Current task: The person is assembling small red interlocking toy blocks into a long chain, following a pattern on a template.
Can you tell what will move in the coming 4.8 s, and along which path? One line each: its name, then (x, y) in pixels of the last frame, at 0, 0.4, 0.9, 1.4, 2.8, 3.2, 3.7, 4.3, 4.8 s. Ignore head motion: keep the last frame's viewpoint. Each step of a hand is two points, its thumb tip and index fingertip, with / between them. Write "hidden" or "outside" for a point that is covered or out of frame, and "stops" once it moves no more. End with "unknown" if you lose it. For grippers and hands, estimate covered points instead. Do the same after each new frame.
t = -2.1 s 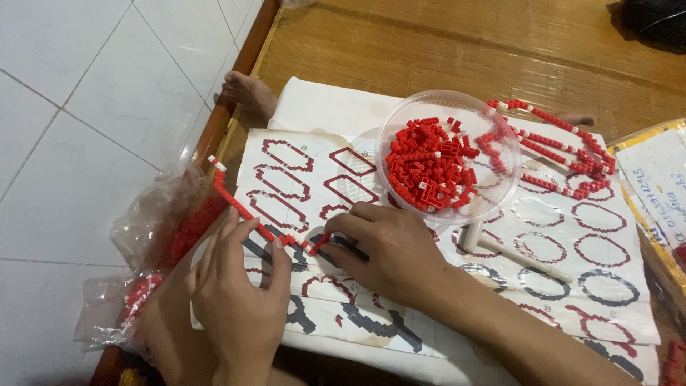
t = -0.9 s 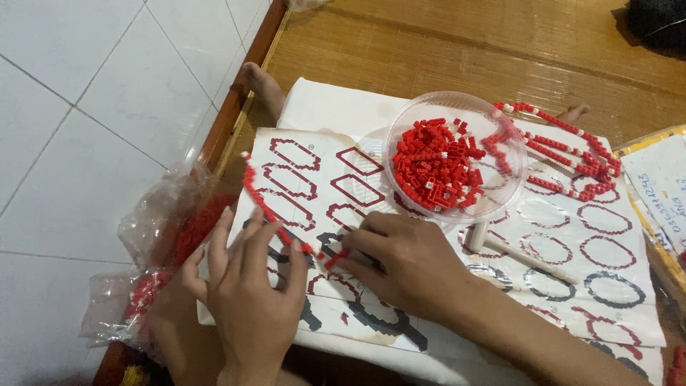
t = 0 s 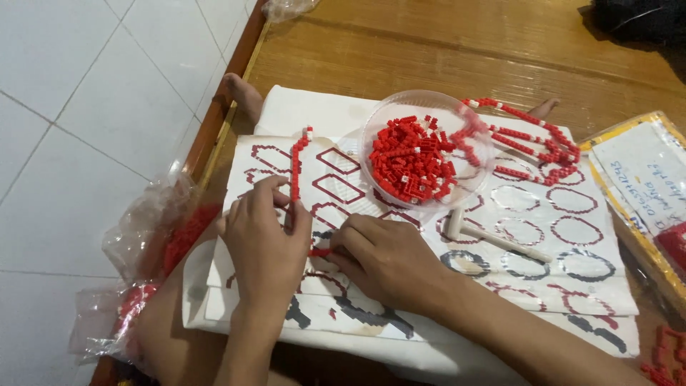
long red and white block chain: (295, 191) (293, 185) (355, 253) (373, 234) stops
short red block segment: hidden hidden hidden hidden (423, 149) (426, 160) (402, 152) hidden hidden
left hand: (297, 201)/(284, 183) (291, 201)/(283, 186) (336, 264)/(345, 253) (395, 199)/(394, 156) (425, 154)/(423, 167) (421, 158)/(424, 159) (402, 160)/(395, 147) (397, 167)/(402, 157) (392, 156)/(393, 158)
right hand: (333, 254)/(333, 243) (355, 269)/(359, 261) (423, 184)/(404, 178) (437, 176)/(415, 162) (443, 164)/(432, 181) (429, 169)/(431, 170) (454, 146)/(452, 138) (455, 173)/(435, 179) (450, 171)/(443, 177)

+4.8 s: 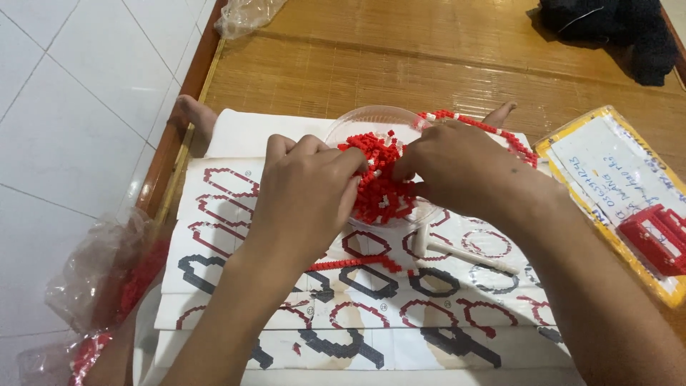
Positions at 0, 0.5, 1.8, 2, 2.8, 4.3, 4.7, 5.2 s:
small white mallet: (456, 253) (456, 253) (456, 253) (456, 253) (456, 253) (438, 305) (432, 308) (490, 277)
short red block segment: hidden hidden (392, 304) (390, 301) (398, 299) (397, 302) (398, 304) (422, 306)
left hand: (353, 175)/(353, 178) (349, 169)/(351, 174) (387, 308)/(388, 300) (383, 306)/(383, 297) (385, 304)/(389, 296) (380, 314)/(389, 303) (386, 310)/(391, 302) (417, 313)/(421, 306)
right hand: (415, 187)/(408, 193) (434, 169)/(431, 179) (416, 309)/(417, 300) (410, 300)/(407, 297) (410, 304)/(404, 295) (454, 309)/(439, 305) (455, 313)/(433, 308) (439, 316)/(429, 302)

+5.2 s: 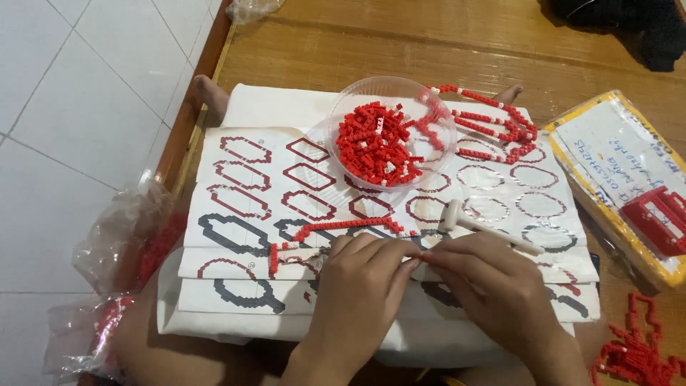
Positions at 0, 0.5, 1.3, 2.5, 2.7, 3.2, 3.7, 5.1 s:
long red and white block chain: (334, 225) (363, 221) (358, 250) (291, 220) (291, 221) (292, 221) (292, 222) (297, 228)
small white mallet: (482, 228) (457, 215) (499, 227) (499, 227) (499, 227) (499, 227) (499, 227) (446, 219)
short red block segment: (419, 256) (455, 235) (409, 227) (396, 235) (396, 237) (397, 236) (395, 237) (408, 239)
left hand: (414, 261)/(418, 255) (363, 232)/(366, 213) (367, 262)/(362, 228) (378, 232)/(387, 228) (380, 233)/(388, 227) (380, 233)/(390, 226) (384, 231)/(386, 225) (387, 236)/(396, 222)
right hand: (435, 266)/(426, 253) (460, 244)/(450, 228) (411, 235)/(406, 224) (403, 248)/(394, 229) (401, 248)/(393, 230) (401, 245)/(394, 225) (399, 245)/(392, 228) (447, 230)/(435, 223)

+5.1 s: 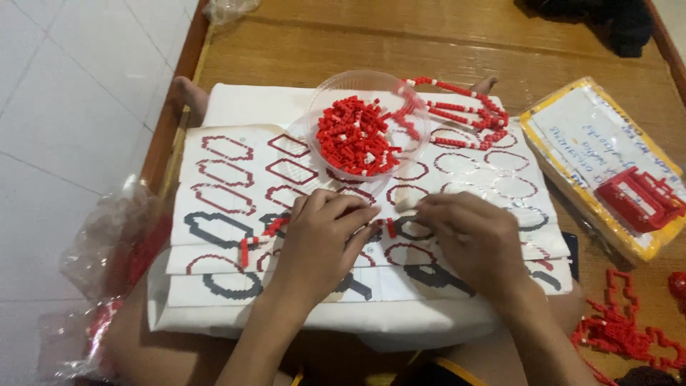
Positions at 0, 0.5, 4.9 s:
long red and white block chain: (283, 222) (323, 218) (286, 210)
small white mallet: (420, 204) (447, 201) (406, 174)
left hand: (371, 225)/(379, 212) (310, 222)/(307, 216) (328, 291)/(306, 266)
right hand: (426, 217)/(416, 211) (439, 199)/(434, 193) (532, 274)/(533, 271)

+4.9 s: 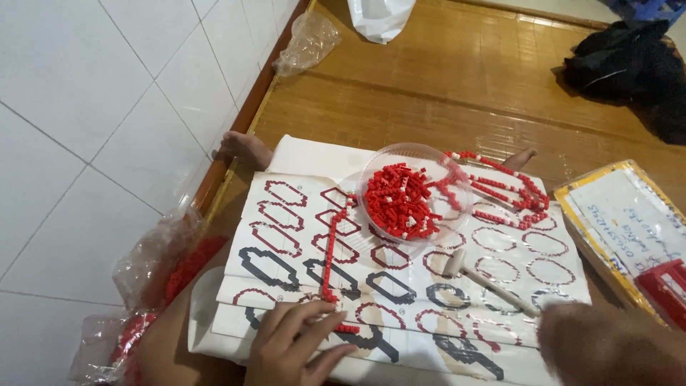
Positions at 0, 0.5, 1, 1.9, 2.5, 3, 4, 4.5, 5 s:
long red and white block chain: (329, 257) (328, 254) (340, 237) (345, 210) stops
clear plastic bowl of red blocks: (414, 194) (414, 194) (414, 194) (427, 203) stops
short red block segment: hidden (349, 194) (354, 180) (364, 156) stops
left hand: (360, 343)/(342, 316) (341, 320)/(345, 319) (350, 298)/(363, 298) (363, 271)/(369, 257) (340, 182)/(345, 178) (337, 175)/(339, 175) (329, 169)/(331, 170) (345, 186)/(336, 173) (361, 205)/(330, 182)
right hand: (563, 361)/(564, 358) (451, 296)/(443, 312) (426, 255)/(429, 230) (432, 254)/(434, 252) (480, 237)/(475, 244) (489, 234)/(483, 241) (488, 231)/(482, 240) (491, 231)/(484, 240) (395, 287)/(383, 270)

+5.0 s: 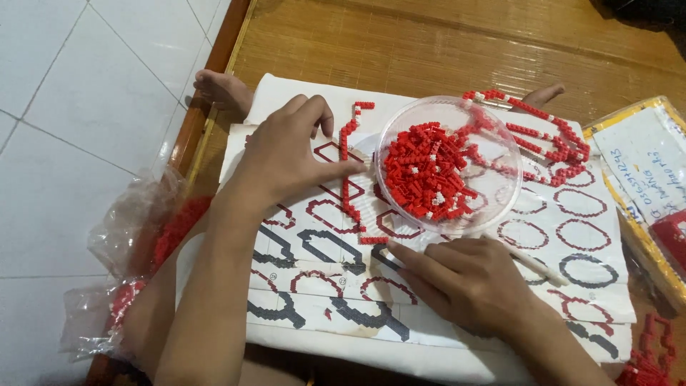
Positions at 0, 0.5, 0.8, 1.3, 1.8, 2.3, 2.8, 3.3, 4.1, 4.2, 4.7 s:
left hand: (364, 169)/(325, 141) (358, 200)/(332, 157) (358, 199)/(332, 161) (353, 155)/(320, 148) (329, 124)/(309, 132) (329, 125)/(309, 133) (330, 125)/(311, 134) (330, 125)/(309, 134) (352, 171)/(334, 153) stops
right hand: (407, 269)/(393, 250) (404, 267)/(379, 241) (404, 258)/(381, 241) (397, 275)/(397, 272) (393, 282)/(400, 280) (393, 282)/(401, 286) (392, 284)/(408, 289) (393, 286)/(402, 288) (402, 262)/(403, 259) (402, 263)/(402, 258) (397, 259)/(397, 250)

